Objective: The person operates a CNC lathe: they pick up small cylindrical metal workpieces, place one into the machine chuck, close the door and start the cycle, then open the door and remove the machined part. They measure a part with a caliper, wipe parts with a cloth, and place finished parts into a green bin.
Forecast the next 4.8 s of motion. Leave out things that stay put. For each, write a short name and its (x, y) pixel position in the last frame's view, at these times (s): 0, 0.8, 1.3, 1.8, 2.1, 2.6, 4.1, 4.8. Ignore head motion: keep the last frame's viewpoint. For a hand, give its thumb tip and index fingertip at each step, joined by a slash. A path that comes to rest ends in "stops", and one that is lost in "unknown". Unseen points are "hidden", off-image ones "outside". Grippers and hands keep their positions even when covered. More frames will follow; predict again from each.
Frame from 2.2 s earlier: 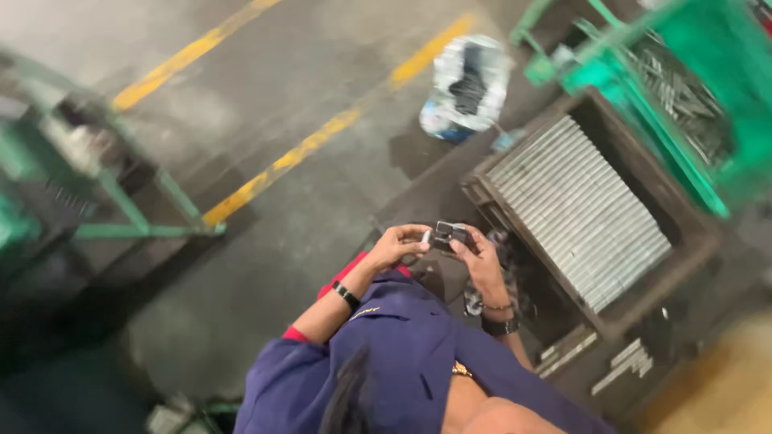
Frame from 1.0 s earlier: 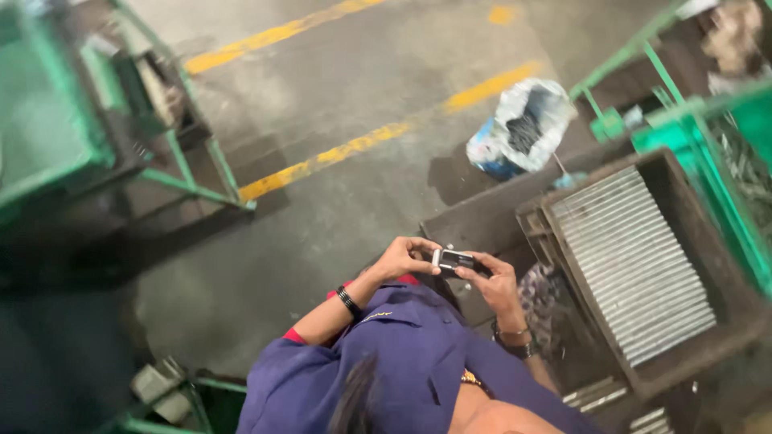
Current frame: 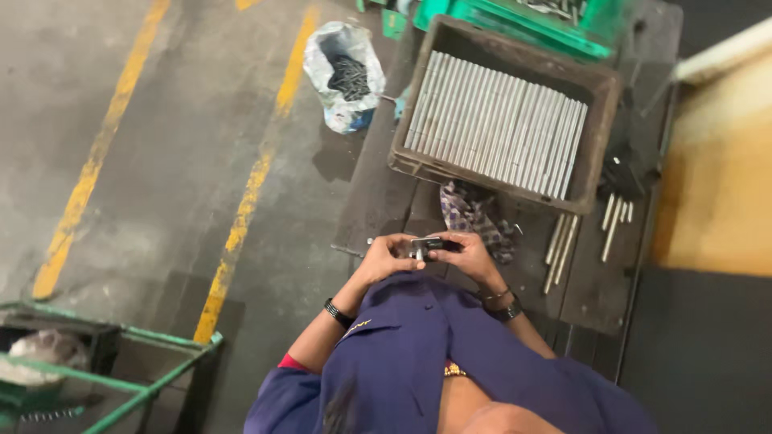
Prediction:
short shiny metal cylinder: (419, 253) (432, 243) (538, 195) hidden hidden hidden hidden hidden
small dark caliper gauge: (435, 246) (463, 245) (472, 232) (472, 232) (472, 232) hidden hidden hidden
left hand: (418, 267)/(417, 245) (432, 259)/(436, 228) (450, 260)/(453, 227) (397, 260)/(398, 250) (386, 240)/(383, 231) (381, 253)/(376, 244) (114, 431)/(106, 428) outside
right hand: (434, 255)/(431, 240) (454, 245)/(462, 231) (537, 185)/(548, 177) (536, 155)/(541, 159) (565, 160)/(575, 148) (431, 247)/(431, 218) (159, 283)/(148, 282) outside

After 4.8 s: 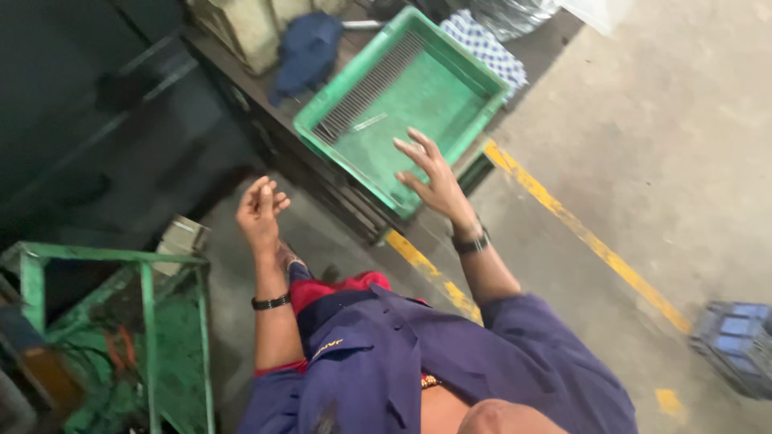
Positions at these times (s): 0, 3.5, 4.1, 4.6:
machined dark metal pin: hidden hidden outside (131, 404)
left hand: (264, 187)/(263, 177) outside (10, 285)/(8, 291) (125, 407)/(125, 419)
right hand: (397, 177)/(397, 143) outside outside outside

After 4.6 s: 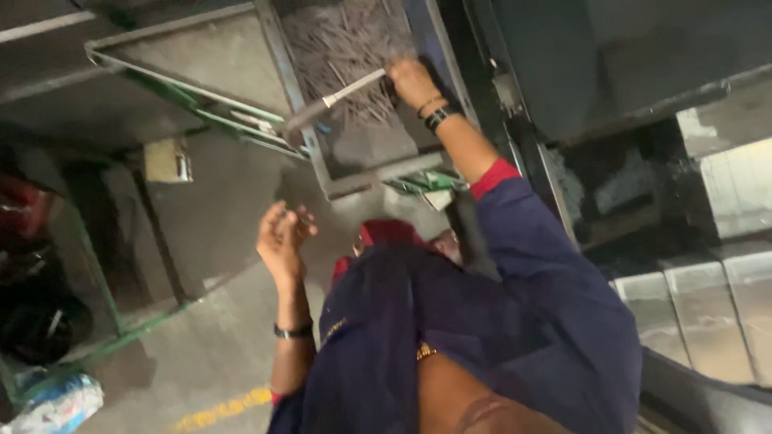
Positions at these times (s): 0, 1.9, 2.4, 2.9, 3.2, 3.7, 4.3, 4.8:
machined dark metal pin: (293, 217) hidden hidden outside outside outside outside (331, 219)
dark sliding lathe door: hidden outside outside outside (672, 192) (702, 198) (662, 174) (662, 174)
small metal pin blank: (392, 66) outside outside hidden hidden hidden hidden hidden
right hand: (388, 64)/(385, 61) outside outside (759, 373)/outside outside outside (521, 414)/(523, 414) (458, 313)/(476, 306)

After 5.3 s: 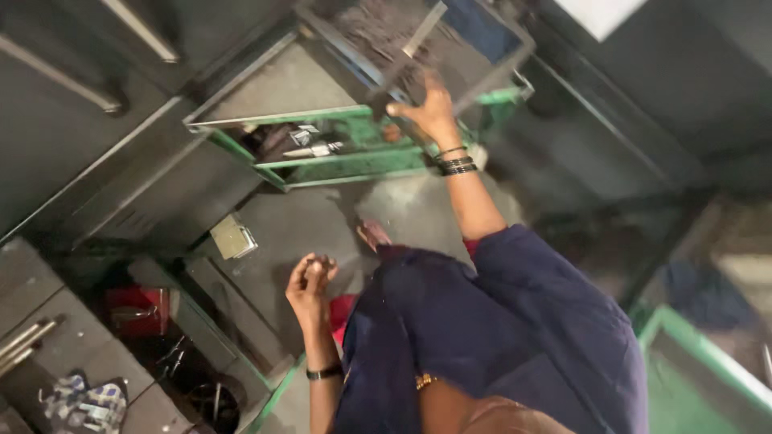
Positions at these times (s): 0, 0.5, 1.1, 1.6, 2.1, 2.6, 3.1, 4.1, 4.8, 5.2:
machined dark metal pin: (318, 262) (286, 216) (247, 250) (193, 205) (177, 162) (257, 112) (331, 112) (440, 259) (543, 314) (604, 371)
metal file with dark handle: (405, 55) (337, 30) (290, 235) (252, 207) (215, 180) (438, 17) (416, 75) (408, 75) hidden hidden
thin steel gauge rod: hidden hidden hidden hidden hidden hidden hidden hidden (660, 391) (620, 401)
left hand: (317, 266)/(313, 256) (287, 221)/(273, 212) (249, 250)/(246, 246) (190, 212)/(176, 205) (154, 164)/(142, 157) (258, 113)/(246, 103) (327, 111)/(326, 98) (430, 268)/(452, 249) (533, 321)/(556, 306) (594, 374)/(616, 366)
right hand: (390, 113)/(414, 86) (344, 108)/(346, 60) (346, 228)/(316, 217) (328, 211)/(296, 189) (304, 196)/(262, 163) (384, 108)/(427, 60) (372, 137)/(418, 88) outside (648, 386)/(652, 382) (594, 390)/(602, 389)

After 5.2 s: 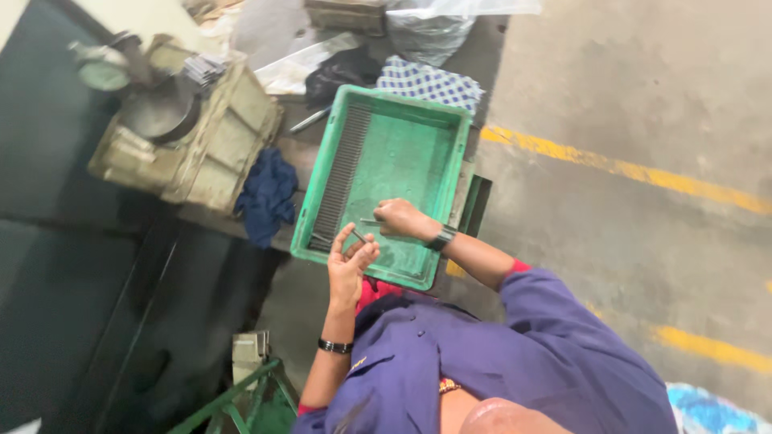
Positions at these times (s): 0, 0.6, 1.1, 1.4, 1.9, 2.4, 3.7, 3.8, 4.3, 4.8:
machined dark metal pin: (359, 237) (417, 221) (441, 249) (456, 248) (517, 289) (482, 311) (520, 306) (529, 299) hidden hidden
thin steel gauge rod: (376, 221) (447, 252) (461, 283) (483, 286) (580, 352) (532, 339) (545, 316) (556, 310) (673, 215) (734, 152)
left hand: (365, 248)/(351, 226) (414, 229)/(417, 209) (443, 264)/(444, 239) (454, 248)/(460, 234) (515, 289)/(522, 291) (484, 314)/(488, 313) (522, 312)/(524, 303) (530, 305)/(532, 298) (645, 215)/(642, 207) (709, 151)/(705, 148)
right hand: (382, 225)/(378, 218) (448, 257)/(450, 247) (460, 291)/(465, 286) (483, 298)/(490, 294) (574, 362)/(583, 354) (542, 350)/(545, 343) (536, 319)/(538, 309) (550, 313)/(553, 302) (666, 211)/(666, 206) (728, 150)/(728, 141)

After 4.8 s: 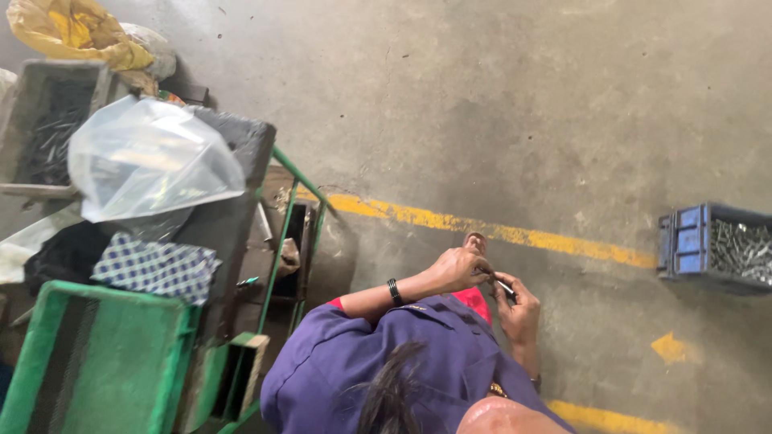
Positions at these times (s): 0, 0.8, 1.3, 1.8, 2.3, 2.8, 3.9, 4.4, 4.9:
machined dark metal pin: hidden hidden hidden hidden outside outside outside outside (57, 423)
thin steel gauge rod: (503, 286) (484, 150) (359, 291) (280, 407) outside outside outside outside hidden
left hand: (488, 279)/(490, 271) (469, 172)/(466, 166) (361, 299)/(352, 294) (300, 419)/(295, 416) outside outside outside outside outside
right hand: (497, 284)/(498, 273) (485, 154)/(481, 148) (365, 295)/(359, 291) (288, 401)/(280, 402) outside outside outside outside (48, 422)/(47, 415)

